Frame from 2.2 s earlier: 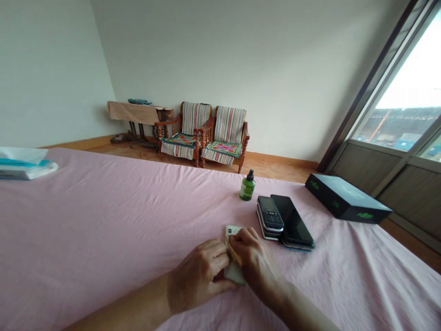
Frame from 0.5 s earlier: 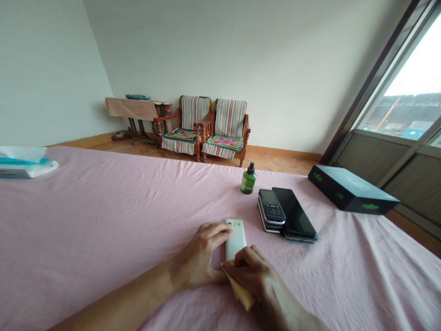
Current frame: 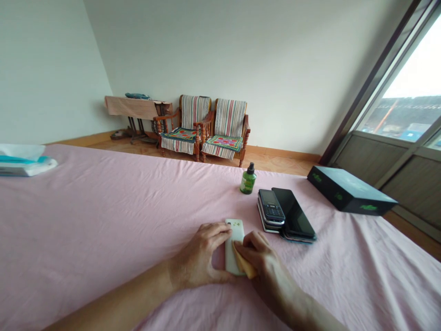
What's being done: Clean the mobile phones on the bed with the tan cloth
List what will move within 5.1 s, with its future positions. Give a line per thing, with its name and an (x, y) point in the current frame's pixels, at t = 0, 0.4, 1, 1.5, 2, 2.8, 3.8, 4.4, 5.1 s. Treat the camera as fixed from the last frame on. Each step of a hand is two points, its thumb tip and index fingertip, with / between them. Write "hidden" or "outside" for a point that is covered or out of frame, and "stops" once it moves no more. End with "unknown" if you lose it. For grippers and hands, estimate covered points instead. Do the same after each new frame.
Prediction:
tan cloth: (244, 263) (235, 229) (242, 240) (231, 226) (235, 225) (241, 245) (234, 243) (256, 291) (246, 245)
left hand: (235, 288)/(238, 235) (238, 289)/(241, 235) (238, 290)/(239, 244) (239, 287)/(240, 245) (240, 287)/(239, 247) (237, 286)/(239, 246) (234, 281)/(232, 215) (235, 280)/(234, 220) (231, 279)/(233, 234)
right hand: (244, 257)/(234, 267) (238, 229)/(231, 232) (249, 240)/(236, 242) (233, 224)/(229, 233) (239, 223)/(234, 231) (246, 243)/(236, 249) (230, 238)/(220, 238) (245, 280)/(237, 291) (249, 249)/(240, 253)

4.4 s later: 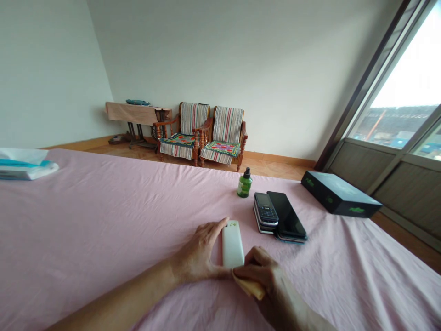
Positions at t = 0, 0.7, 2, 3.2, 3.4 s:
tan cloth: (251, 286) (242, 245) (244, 244) (252, 263) (259, 262)
white keypad phone: (233, 246) (232, 244) (226, 220) (222, 226) (222, 225)
left hand: (232, 277)/(231, 221) (228, 277)/(230, 234) (213, 231)/(218, 221) (215, 251)/(223, 202) (217, 248)/(229, 201)
right hand: (241, 277)/(233, 287) (245, 249)/(236, 253) (240, 234)/(236, 225) (254, 237)/(249, 247) (263, 229)/(262, 246)

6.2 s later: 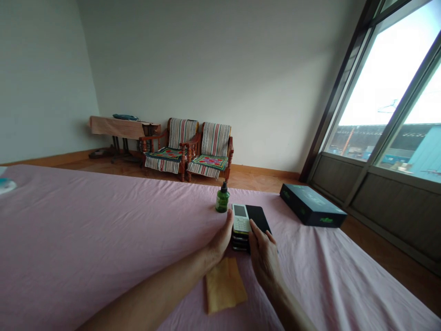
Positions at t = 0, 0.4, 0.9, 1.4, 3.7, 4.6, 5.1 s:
white keypad phone: (240, 219) (237, 217) (237, 217) (237, 215) hidden (136, 223) (136, 223)
black keypad phone: (240, 234) (240, 234) (240, 234) (240, 234) (240, 234) (240, 234) (239, 223)
left hand: (231, 210)/(252, 221) (220, 231)/(219, 221) (221, 232)/(216, 206) (226, 221)/(224, 199) unknown
right hand: (252, 232)/(247, 222) (247, 245)/(244, 258) (250, 237)/(248, 240) (249, 233)/(249, 234) (249, 239)/(247, 228) (248, 241)/(251, 228) (244, 243)/(246, 226)

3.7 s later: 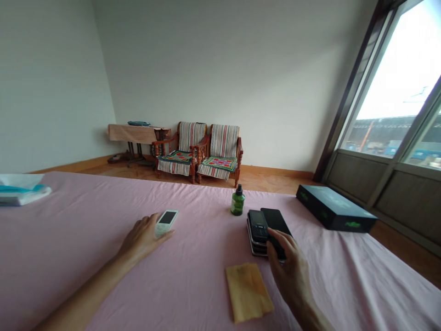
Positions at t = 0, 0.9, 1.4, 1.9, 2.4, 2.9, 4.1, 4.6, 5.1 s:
black keypad phone: (258, 226) (258, 226) (261, 227) (253, 229) (242, 236) (241, 238) (206, 222) (165, 218) (166, 220)
right hand: (271, 243)/(268, 231) (269, 245)/(271, 231) (265, 247)/(266, 229) (259, 251)/(258, 234) (240, 262)/(236, 253) (241, 263)/(236, 256) (239, 273)/(232, 258) (242, 270)/(234, 259) (243, 269)/(235, 259)

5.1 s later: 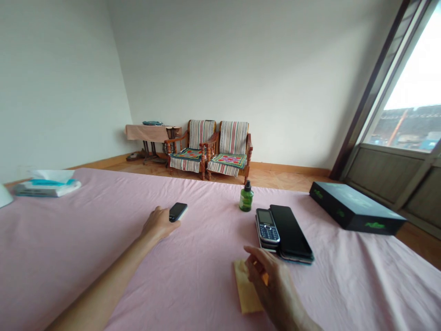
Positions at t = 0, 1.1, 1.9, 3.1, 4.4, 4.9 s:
black keypad phone: (176, 212) (170, 222) stops
blue and silver keypad phone: (267, 226) (268, 222) (174, 207) (173, 214) stops
gray touchscreen phone: hidden hidden (265, 228) (265, 228) (222, 221) (174, 206)
left hand: (176, 220)/(171, 217) (272, 235)/(261, 210) (178, 215)/(172, 193) (252, 253)/(256, 226) (220, 232)/(220, 208) (173, 211)/(169, 197)
right hand: (249, 262)/(242, 252) (279, 245)/(275, 227) (272, 249)/(268, 235) (287, 240)/(284, 226) (278, 244)/(274, 232) (274, 247)/(270, 235)

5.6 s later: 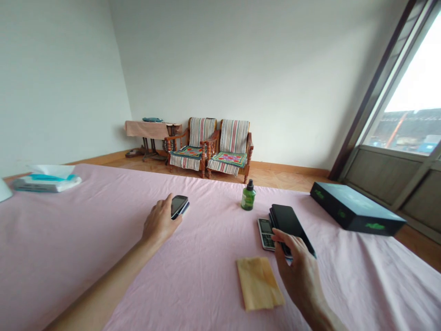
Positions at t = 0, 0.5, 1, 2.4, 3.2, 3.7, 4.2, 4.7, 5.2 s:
silver-edged black keypad phone: (267, 234) (267, 234) (274, 234) (173, 202) stops
left hand: (178, 213)/(172, 194) (230, 237)/(236, 218) (279, 256)/(278, 235) (173, 204)/(166, 191) (177, 217)/(168, 192) (177, 216)/(166, 192) (175, 213)/(162, 193) (206, 235)/(214, 215) (207, 239)/(218, 219)
right hand: (280, 245)/(273, 235) (279, 246)/(274, 232) (288, 240)/(284, 226) (281, 244)/(275, 234) (281, 244)/(275, 235) (282, 244)/(276, 235) (282, 244)/(276, 235) (283, 240)/(303, 225) (287, 241)/(312, 225)

